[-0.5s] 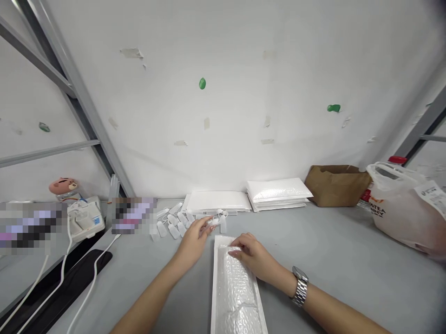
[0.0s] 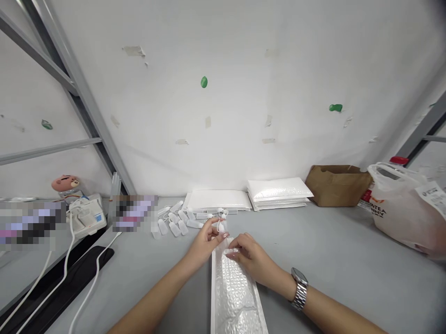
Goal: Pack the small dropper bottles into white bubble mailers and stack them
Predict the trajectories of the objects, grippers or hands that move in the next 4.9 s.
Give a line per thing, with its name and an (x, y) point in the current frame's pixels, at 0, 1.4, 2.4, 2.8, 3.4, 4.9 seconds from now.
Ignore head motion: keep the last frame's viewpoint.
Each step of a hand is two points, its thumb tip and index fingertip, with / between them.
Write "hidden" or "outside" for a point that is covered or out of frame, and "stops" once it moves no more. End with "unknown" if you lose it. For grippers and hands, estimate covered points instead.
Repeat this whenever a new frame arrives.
white bubble mailer: (236, 291) (239, 290) (244, 286) (233, 277) (236, 278) (282, 181)
small dropper bottle: hidden (203, 224) (224, 238) hidden hidden hidden
left hand: (228, 232)/(225, 221) (201, 226)/(203, 224) (230, 235)/(233, 249) (234, 241)/(232, 226) (231, 240)/(230, 236) (218, 226)/(222, 230)
right hand: (229, 253)/(230, 253) (231, 251)/(234, 251) (236, 245)/(237, 248) (246, 228)/(248, 225) (240, 233)/(232, 230) (262, 188)/(257, 187)

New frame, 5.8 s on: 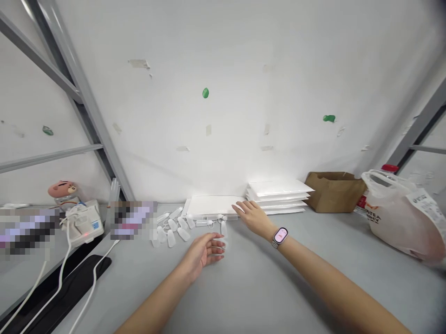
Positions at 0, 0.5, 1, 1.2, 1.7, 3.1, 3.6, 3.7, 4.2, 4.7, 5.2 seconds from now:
white bubble mailer: (216, 204) (216, 200) (226, 295) (236, 302) (243, 280) (250, 290) (258, 295) (267, 296) (263, 294) (259, 293) (255, 288)
small dropper bottle: hidden hidden (219, 242) (219, 242) (219, 241) (217, 238) (225, 252) (227, 256) (227, 248) hidden hidden
left hand: (218, 234)/(222, 235) (216, 233)/(221, 234) (222, 238)/(232, 265) (237, 275)/(237, 281) (218, 234)/(219, 228) (211, 242)/(226, 235) (216, 249)/(227, 254) (217, 252)/(228, 258) (229, 246)/(229, 236) (240, 256)/(237, 239) (193, 225)/(183, 221)
right hand: (245, 213)/(234, 208) (237, 199)/(236, 202) (252, 239)/(255, 248) (252, 238)/(248, 234) (254, 231)/(251, 234) (245, 250)/(242, 237) (243, 257)/(239, 244) (242, 257)/(239, 242) (243, 250)/(247, 249) (245, 247)/(252, 253) (249, 239)/(256, 247)

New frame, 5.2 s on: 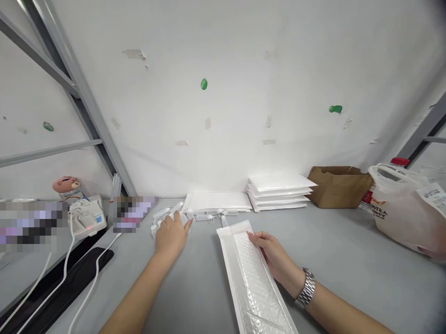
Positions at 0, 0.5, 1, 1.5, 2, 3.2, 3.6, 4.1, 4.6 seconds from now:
small dropper bottle: hidden (197, 227) (218, 230) (219, 241) hidden hidden hidden hidden hidden
small dropper bottle: hidden hidden hidden hidden (185, 221) hidden (185, 220) (221, 232) hidden
left hand: (192, 219)/(182, 215) (195, 232)/(191, 215) (209, 229)/(217, 226) (220, 233)/(224, 234) (226, 236)/(228, 237) (189, 223)/(187, 220) (178, 224)/(181, 213) (214, 229)/(221, 228) (225, 242)/(229, 240)

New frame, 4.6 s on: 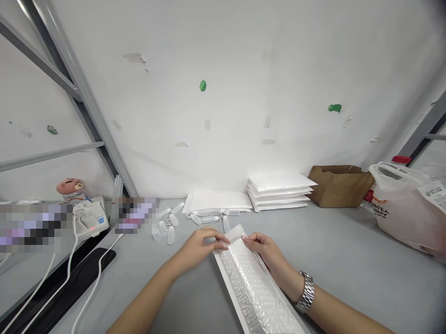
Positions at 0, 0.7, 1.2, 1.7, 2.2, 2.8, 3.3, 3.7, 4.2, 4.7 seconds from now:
white bubble mailer: (254, 283) (253, 281) (242, 278) (237, 280) (234, 282) (229, 285) (233, 283) (244, 288) stops
left hand: (225, 242)/(229, 240) (242, 265)/(235, 235) (232, 235)/(236, 239) (229, 234)/(233, 236) (227, 231)/(235, 238) (226, 231)/(231, 247) (230, 236)/(233, 238) (226, 233)/(233, 237) (230, 239)/(226, 234) (229, 236)/(228, 239)
right hand: (244, 238)/(250, 246) (250, 232)/(256, 241) (249, 231)/(253, 241) (243, 234)/(250, 245) (236, 248)/(234, 231) (235, 250)/(234, 262) (240, 242)/(233, 242) (245, 241)/(238, 238) (245, 240)/(239, 237) (243, 236)/(244, 245)

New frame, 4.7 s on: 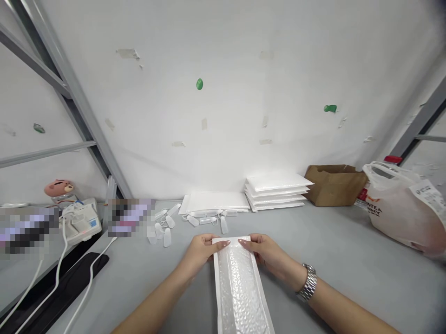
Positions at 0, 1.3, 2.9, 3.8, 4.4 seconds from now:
white bubble mailer: (240, 289) (279, 177) stops
white bubble mailer: (215, 200) (215, 200) (206, 199) (230, 274) (236, 282)
left hand: (227, 237)/(226, 240) (217, 233)/(223, 234) unknown
right hand: (241, 237)/(242, 246) (262, 191)/(260, 176) (231, 200)/(226, 198) (239, 232)/(239, 237) (241, 234)/(241, 244)

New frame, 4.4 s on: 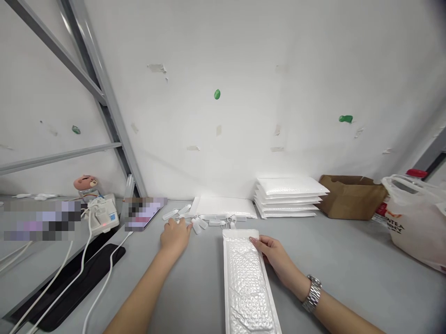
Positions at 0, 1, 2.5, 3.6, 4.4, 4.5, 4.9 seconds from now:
white bubble mailer: (248, 283) (248, 285) (228, 288) (261, 290) (254, 297) stops
small dropper bottles: hidden hidden (226, 230) (234, 244) (235, 238) (237, 241) (243, 235)
left hand: (190, 223)/(184, 221) (180, 227)/(181, 217) (230, 235)/(227, 229) (238, 249)/(239, 248) (234, 235)/(233, 237) (236, 237)/(235, 238) (232, 240)/(231, 235)
right hand: (252, 239)/(250, 249) (251, 238)/(252, 249) (243, 251)/(239, 244) (254, 233)/(250, 246) (240, 253)/(239, 241) (241, 250)/(241, 242) (250, 237)/(250, 234)

